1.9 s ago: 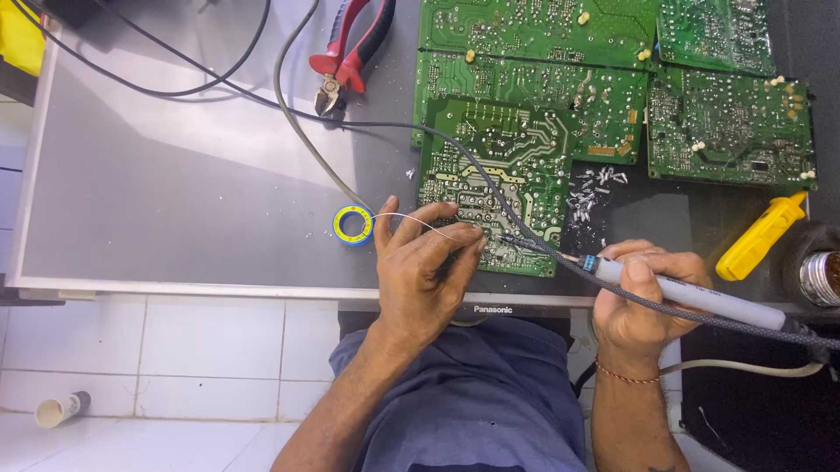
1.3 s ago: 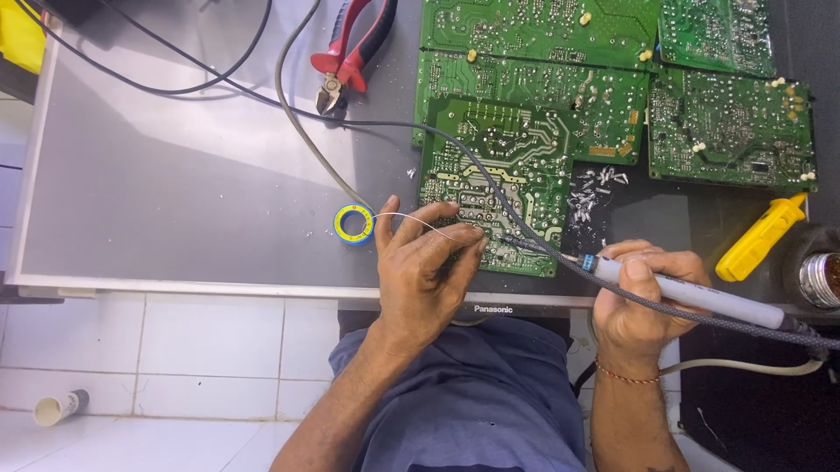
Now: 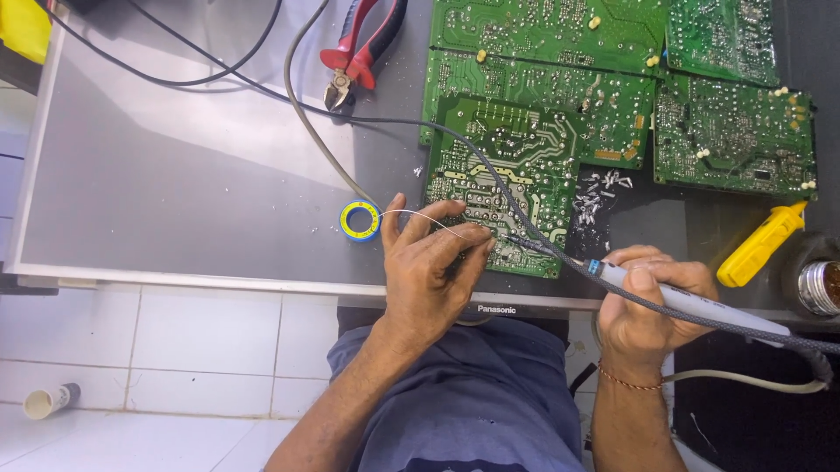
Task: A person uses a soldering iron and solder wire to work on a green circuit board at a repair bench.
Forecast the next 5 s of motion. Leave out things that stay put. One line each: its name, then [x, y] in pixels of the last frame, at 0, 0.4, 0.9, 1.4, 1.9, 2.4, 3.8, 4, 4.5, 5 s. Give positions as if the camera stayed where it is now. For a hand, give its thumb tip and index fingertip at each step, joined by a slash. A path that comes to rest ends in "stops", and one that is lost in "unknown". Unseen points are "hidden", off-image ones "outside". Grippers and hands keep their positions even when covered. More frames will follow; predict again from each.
left hand: [491, 240]/[486, 240] [490, 239]/[487, 239] [491, 238]/[488, 238] [491, 239]/[488, 238] [492, 241]/[487, 241] [491, 240]/[486, 242] [487, 241]/[483, 241] [487, 241]/[483, 241] [481, 243]/[482, 240] [475, 244]/[473, 240]

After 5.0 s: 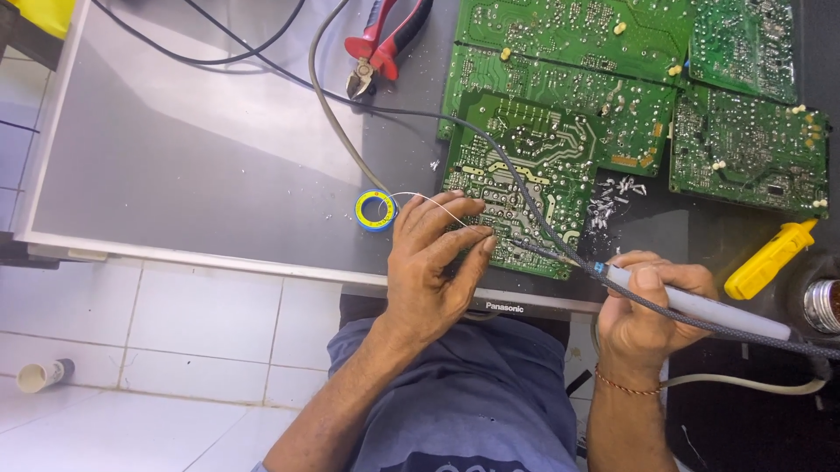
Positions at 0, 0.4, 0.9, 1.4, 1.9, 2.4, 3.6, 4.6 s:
left hand: [491, 239]/[490, 235] [493, 242]/[493, 234] [494, 240]/[494, 233] [494, 241]/[493, 234] [495, 240]/[497, 235] [497, 242]/[497, 235] [496, 243]/[496, 235] [505, 248]/[505, 243]

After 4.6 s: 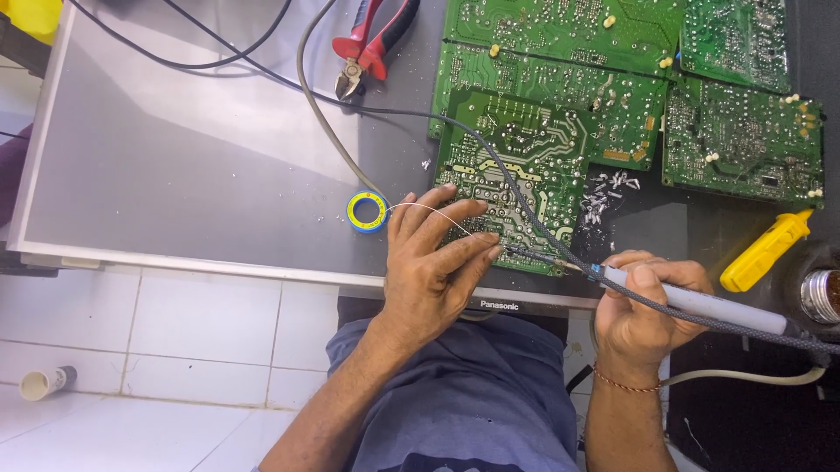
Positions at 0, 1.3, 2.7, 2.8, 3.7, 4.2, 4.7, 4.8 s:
grey soldering iron: [667, 294] [667, 294] [667, 294] [667, 295] [688, 289] [687, 289] [685, 285] [683, 281]
thin silver solder wire: [442, 215] [443, 215] [443, 214] [443, 214] [425, 204] [404, 207] [404, 204] [401, 200]
left hand: [498, 246]/[497, 241] [498, 249]/[501, 241] [499, 248]/[501, 243] [498, 247]/[500, 242] [479, 238]/[481, 233] [456, 237]/[453, 240] [460, 226]/[451, 229] [454, 223]/[449, 225]
right hand: [636, 269]/[646, 281] [635, 270]/[647, 282] [634, 268]/[642, 283] [635, 267]/[645, 282] [662, 268]/[672, 280] [662, 271]/[666, 279] [662, 268]/[667, 276] [658, 263]/[662, 267]

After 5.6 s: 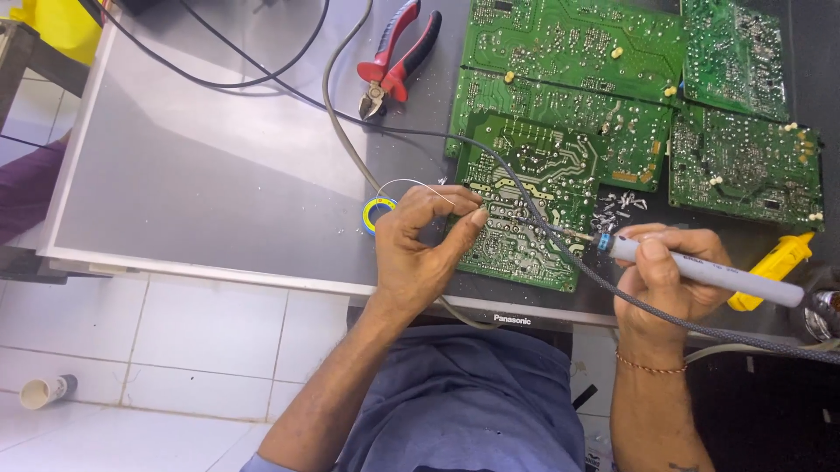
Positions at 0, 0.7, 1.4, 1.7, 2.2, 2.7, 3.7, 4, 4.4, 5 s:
grey soldering iron: [679, 265] [674, 256] [665, 253] stops
right hand: [648, 245]/[659, 247] [640, 236]/[655, 238] [632, 231]/[643, 238] [634, 233]/[645, 239] [630, 231]/[639, 237] stops

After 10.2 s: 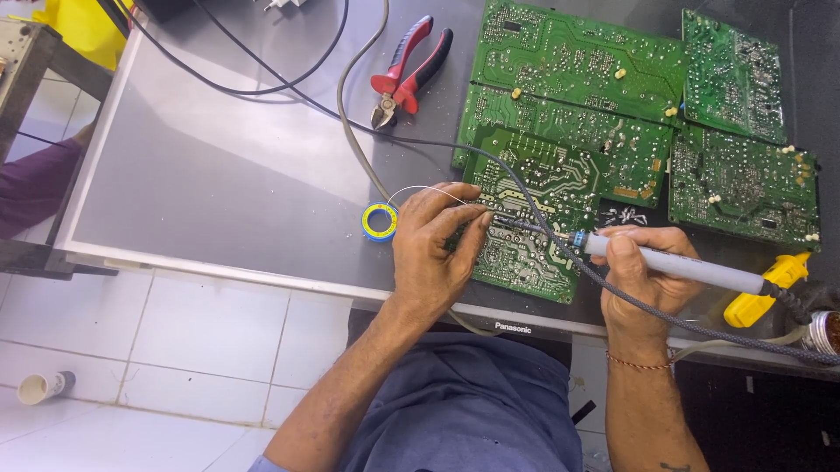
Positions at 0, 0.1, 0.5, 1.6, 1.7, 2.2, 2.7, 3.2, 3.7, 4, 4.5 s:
grey soldering iron: [647, 258] [647, 258] [650, 250] [651, 246] [651, 245] [650, 245] [649, 243] [670, 254] [709, 305] [731, 319] [739, 322]
thin silver solder wire: [437, 189] [437, 189] [435, 188] [434, 188] [434, 188] [433, 188] [433, 188] [428, 185] [435, 185] [450, 200] [487, 257]
left hand: [487, 213]/[486, 212] [487, 213]/[486, 212] [486, 213]/[484, 213] [486, 212]/[485, 211] [486, 213]/[485, 212] [485, 213]/[483, 213] [484, 212]/[483, 211] [478, 211]/[481, 208] [481, 209]/[482, 209] [489, 223]/[489, 221] [529, 276]/[528, 273]
right hand: [620, 239]/[629, 239] [619, 238]/[628, 239] [620, 231]/[623, 235] [624, 225]/[626, 234] [624, 225]/[626, 233] [622, 226]/[624, 235] [620, 222]/[623, 236] [648, 233]/[644, 239] [692, 290]/[686, 292] [715, 302]/[711, 301] [718, 300]/[717, 306]

